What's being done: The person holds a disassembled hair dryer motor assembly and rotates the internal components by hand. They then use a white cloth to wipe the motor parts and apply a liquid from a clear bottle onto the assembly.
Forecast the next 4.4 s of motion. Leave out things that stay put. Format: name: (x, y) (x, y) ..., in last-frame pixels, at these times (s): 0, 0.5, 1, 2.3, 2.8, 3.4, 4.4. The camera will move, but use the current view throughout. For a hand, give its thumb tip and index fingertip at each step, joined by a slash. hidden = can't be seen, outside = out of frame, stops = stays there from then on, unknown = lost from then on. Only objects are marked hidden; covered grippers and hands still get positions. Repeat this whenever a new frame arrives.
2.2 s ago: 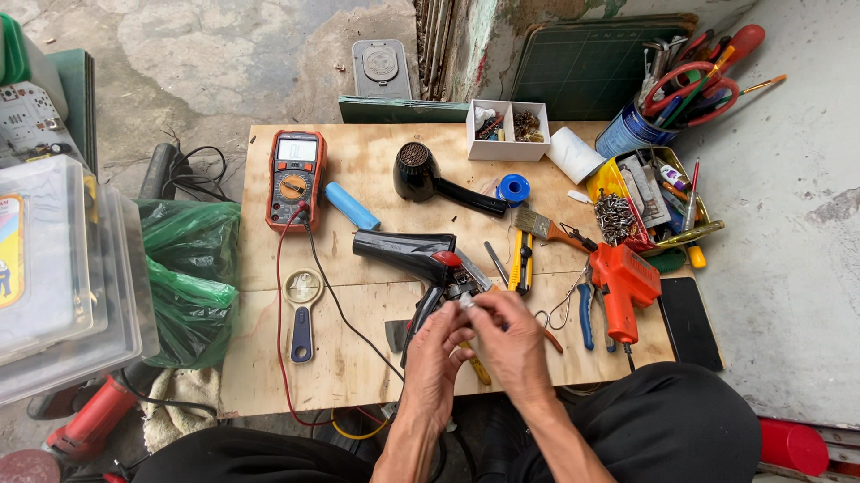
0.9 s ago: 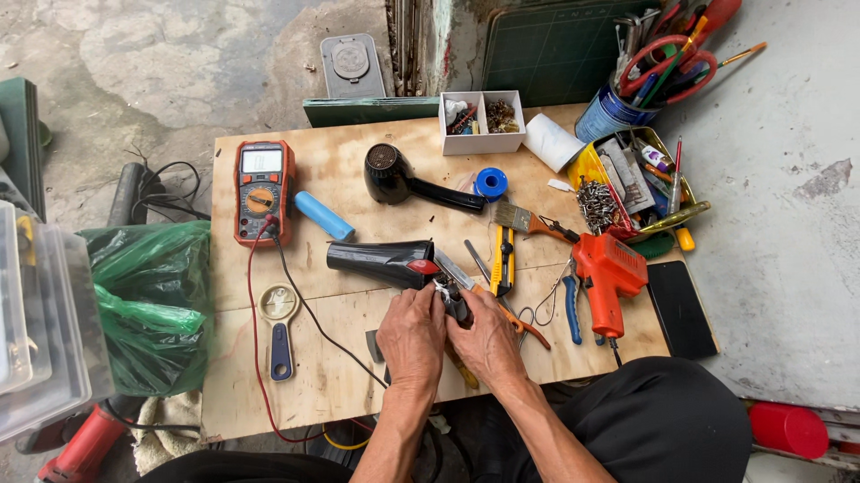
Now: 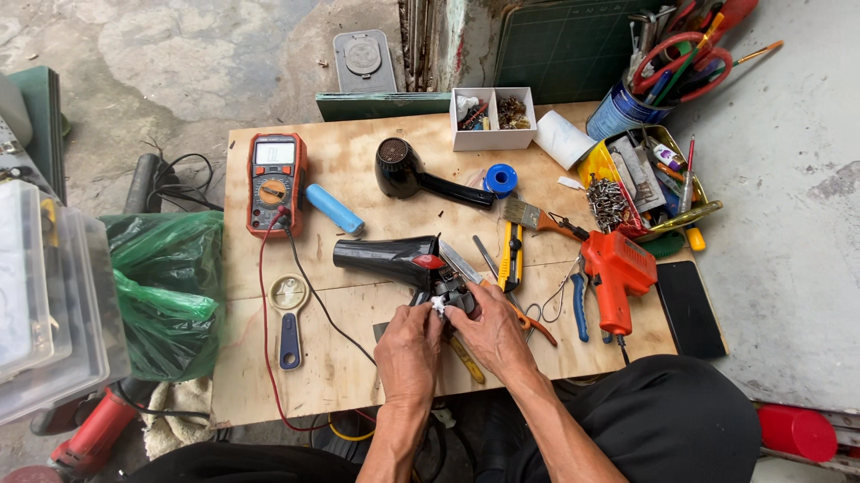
black hair dryer body with exposed motor: (415, 264) (414, 265) (416, 264) (414, 262) (417, 262) (395, 276) (341, 303)
crumpled white cloth: (438, 305) (447, 285) (458, 284) hidden hidden (436, 313) hidden
small white cloth wad: hidden hidden hidden hidden hidden (470, 305) (349, 308)
left hand: (435, 312)/(432, 308) (440, 297)/(440, 290) (451, 293)/(450, 287) (448, 299)/(434, 291) (459, 290)/(435, 296) (409, 311)/(397, 313) (350, 348)/(357, 336)
right hand: (450, 309)/(462, 287) (454, 310)/(458, 289) (451, 309)/(461, 284) (461, 297)/(448, 299) (476, 298)/(471, 286) (456, 315)/(455, 303) (349, 311)/(352, 308)

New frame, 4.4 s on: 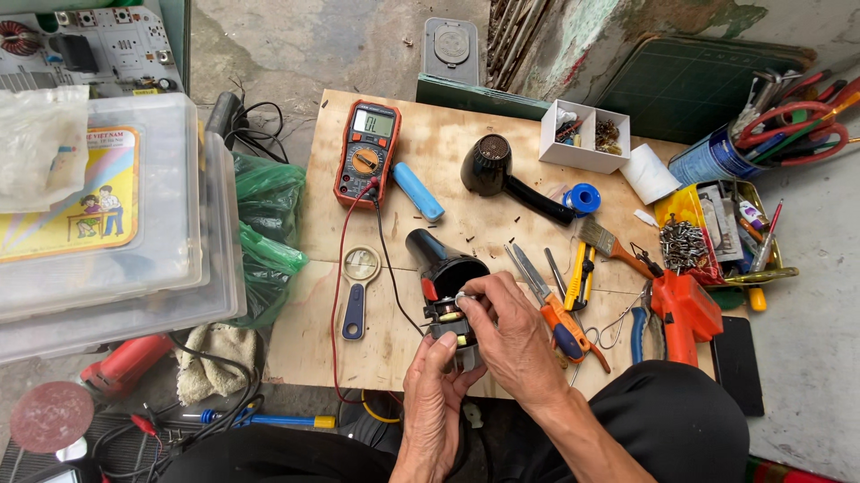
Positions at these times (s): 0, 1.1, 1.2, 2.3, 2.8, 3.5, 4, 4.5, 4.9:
small white cloth wad: (464, 298) (479, 278) (487, 280) hidden (502, 293) (484, 301) (486, 294) (524, 292) (520, 305)
right hand: (464, 300)/(466, 299) (477, 283)/(479, 283) (487, 281)/(485, 276) (485, 308)/(485, 305) (510, 293)/(503, 292) (489, 304)/(489, 307) (491, 290)/(486, 301) (524, 286)/(520, 275) (488, 294)/(482, 298)

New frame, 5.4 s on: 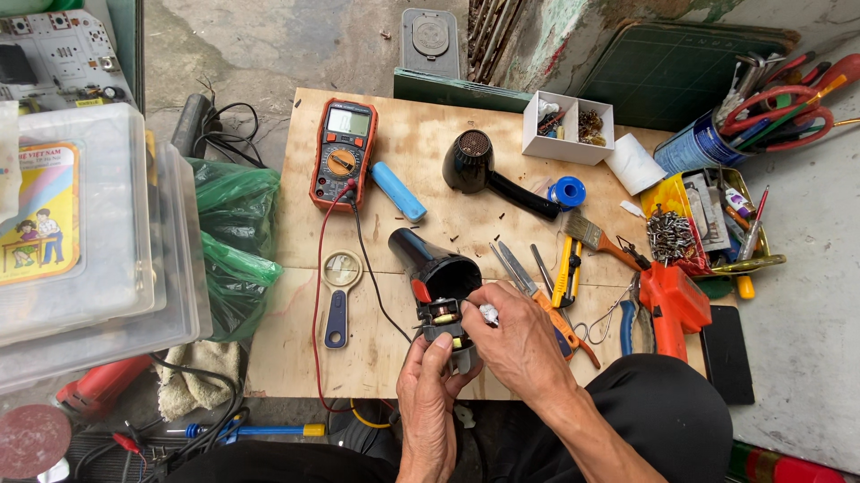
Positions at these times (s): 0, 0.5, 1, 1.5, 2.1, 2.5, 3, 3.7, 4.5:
black hair dryer body with exposed motor: (441, 288) (433, 289) (424, 295) (416, 294) (418, 290) (421, 291) (427, 292) stops
crumpled white cloth: (481, 345) (475, 348) (453, 354) (434, 362) (443, 360) (450, 355) (461, 356) (469, 350) hidden
small white cloth wad: (489, 314) (479, 307) (468, 299) (414, 307) (424, 313) (430, 294) (433, 301) (427, 298) (438, 295)
left hand: (445, 338)/(450, 326) (426, 340)/(441, 319) (402, 341)/(424, 327) (393, 340)/(410, 322) (398, 335)/(415, 322) (406, 337)/(423, 323) (418, 340)/(431, 330) (431, 333)/(437, 338) (451, 335)/(443, 335)
right hand: (467, 307)/(467, 311) (472, 308)/(453, 304) (477, 297)/(473, 281) (448, 302)/(441, 295) (449, 306)/(444, 305) (453, 287)/(449, 281) (446, 287)/(446, 300) (439, 295)/(437, 301) (443, 300)/(442, 300)

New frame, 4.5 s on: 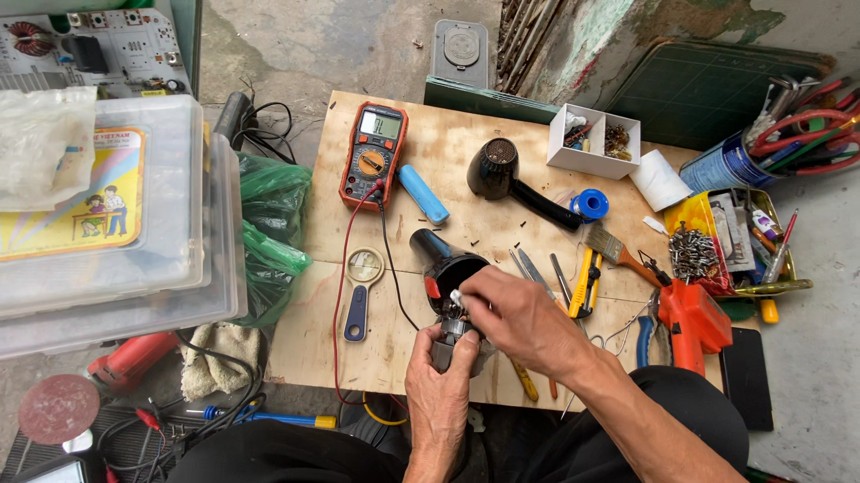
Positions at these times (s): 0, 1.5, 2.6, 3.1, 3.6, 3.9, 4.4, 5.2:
black hair dryer body with exposed motor: (451, 291) (462, 297) (442, 299) (412, 283) (392, 272) (413, 276) (422, 282) (490, 295)
small white cloth wad: (457, 298) (502, 307) (514, 262) stops
clear bottle with needle nozzle: hidden hidden hidden hidden hidden (693, 445) (682, 458) (828, 440)
left hand: (470, 335)/(462, 335) (452, 329)/(458, 316) (431, 316)/(437, 304) unknown
right hand: (466, 300)/(464, 300) (537, 318)/(524, 299) (685, 437)/(676, 433) (676, 386)/(701, 384) (683, 436)/(692, 429) (689, 438)/(691, 439) (665, 455)/(665, 450) outside/(812, 428)

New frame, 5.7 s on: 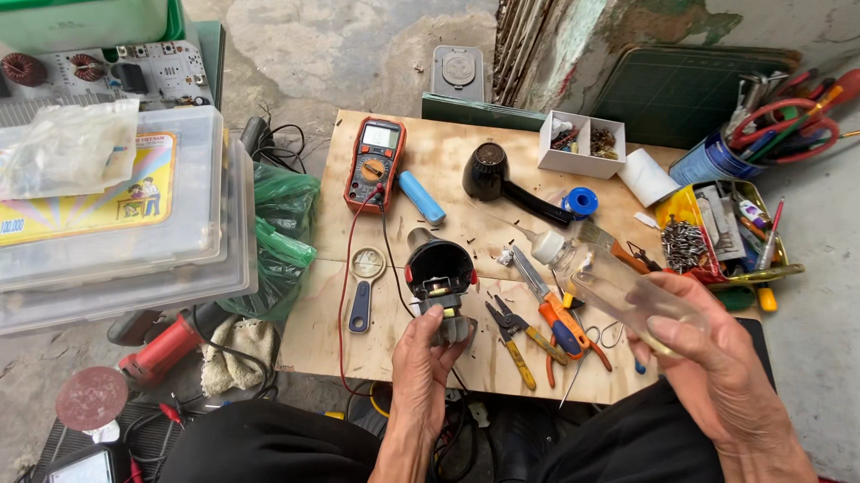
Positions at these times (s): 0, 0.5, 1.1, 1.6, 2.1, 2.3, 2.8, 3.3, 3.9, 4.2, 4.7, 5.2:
black hair dryer body with exposed motor: (439, 282) (429, 287) (424, 290) (415, 287) (426, 287) (427, 292) stops
clear bottle with needle nozzle: (621, 291) (598, 301) (588, 297) (583, 293) (585, 280) (588, 284) (588, 292) (594, 297) (599, 301) (599, 300) (599, 298) (595, 294)
left hand: (435, 312)/(439, 315) (433, 325)/(434, 319) (426, 327)/(418, 324) (413, 324)/(411, 325) (410, 324)/(411, 331) (411, 330)/(413, 332) (418, 332)/(421, 330) stops
right hand: (655, 320)/(643, 282) (633, 304)/(637, 283) (619, 300)/(624, 271) (613, 293)/(617, 269) (611, 262)/(611, 257) (618, 267)/(617, 257) (617, 274)/(614, 265) (619, 285)/(623, 271) (624, 289)/(631, 275) (621, 288)/(629, 273) (621, 284)/(632, 268) (615, 278)/(626, 265)

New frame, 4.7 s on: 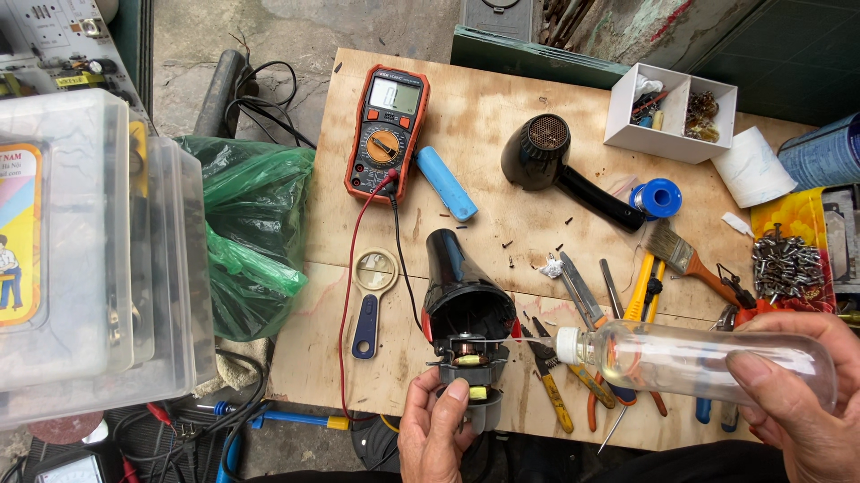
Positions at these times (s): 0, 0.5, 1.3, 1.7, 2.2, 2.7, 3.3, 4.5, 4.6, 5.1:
clear bottle with needle nozzle: (696, 362) (693, 360) (692, 360) (694, 357) (690, 359) (690, 361) (715, 356) (695, 347) (689, 348) (711, 339)
right hand: (737, 356)/(751, 330) (731, 349)/(746, 328) (732, 348)/(742, 327) (740, 347)/(744, 329) (732, 347)/(739, 330) (733, 348)/(737, 332) (773, 336)/(758, 327) (745, 322)/(728, 320) (737, 326)/(721, 319) (781, 318)/(748, 318)

